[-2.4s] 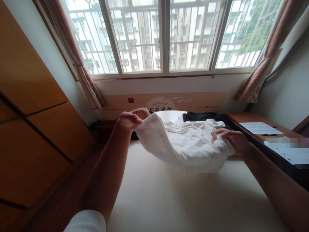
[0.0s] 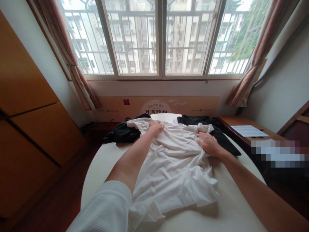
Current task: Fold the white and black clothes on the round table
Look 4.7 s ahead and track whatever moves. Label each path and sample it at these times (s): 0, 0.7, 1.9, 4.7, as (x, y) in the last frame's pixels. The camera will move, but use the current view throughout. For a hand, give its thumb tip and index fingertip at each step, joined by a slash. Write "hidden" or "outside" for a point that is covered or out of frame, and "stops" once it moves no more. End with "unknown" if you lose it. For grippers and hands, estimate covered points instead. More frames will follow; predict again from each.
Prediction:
left hand: (164, 125)/(162, 126) (194, 150)/(195, 147) outside/(239, 231) (161, 125)/(163, 120)
right hand: (198, 140)/(195, 136) (204, 137)/(203, 138) (203, 138)/(202, 139) (196, 126)/(195, 124)

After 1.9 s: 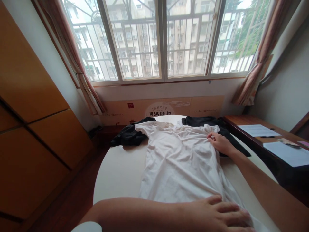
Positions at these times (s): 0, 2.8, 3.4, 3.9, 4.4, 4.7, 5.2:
left hand: outside (166, 126)/(168, 122) (158, 118)/(159, 119) (156, 118)/(155, 119) (163, 128)/(164, 126) (169, 142)/(168, 136) (168, 143)/(167, 136)
right hand: (210, 139)/(208, 139) (202, 126)/(200, 125) unknown

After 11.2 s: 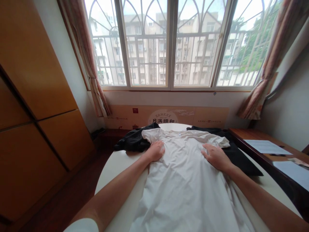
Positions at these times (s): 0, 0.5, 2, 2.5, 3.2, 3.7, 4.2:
left hand: (164, 149)/(165, 143) (164, 149)/(164, 143) (154, 135)/(155, 129) (147, 127)/(146, 128) (148, 129)/(147, 126) (172, 134)/(171, 134) (173, 136)/(168, 130)
right hand: (203, 151)/(202, 146) (202, 151)/(202, 146) (203, 151)/(202, 146) (215, 139)/(221, 135) (203, 135)/(201, 135) (191, 133)/(192, 130) (195, 132)/(198, 128)

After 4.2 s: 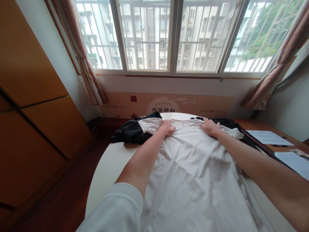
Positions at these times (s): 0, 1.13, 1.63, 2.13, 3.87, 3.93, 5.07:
white T-shirt: (192, 166) (193, 166) (188, 168) (194, 166) (195, 155) (203, 171) (193, 167)
left hand: (176, 127)/(170, 120) outside unknown
right hand: (200, 123)/(203, 118) (239, 131)/(237, 129) (227, 133)/(223, 131) (230, 133)/(225, 127) (167, 224)/(153, 192) outside/(152, 193) unknown

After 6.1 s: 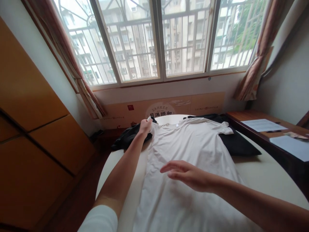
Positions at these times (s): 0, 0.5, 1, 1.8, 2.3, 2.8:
white T-shirt: (189, 160) (196, 156) (200, 158) (197, 175) (192, 167) (193, 169)
left hand: (151, 120)/(150, 124) (175, 124)/(173, 124) unknown
right hand: (166, 176)/(161, 175) (172, 166)/(173, 171) (172, 170)/(174, 176) (172, 159)/(170, 160) (175, 130)/(178, 128) (180, 127)/(178, 125)

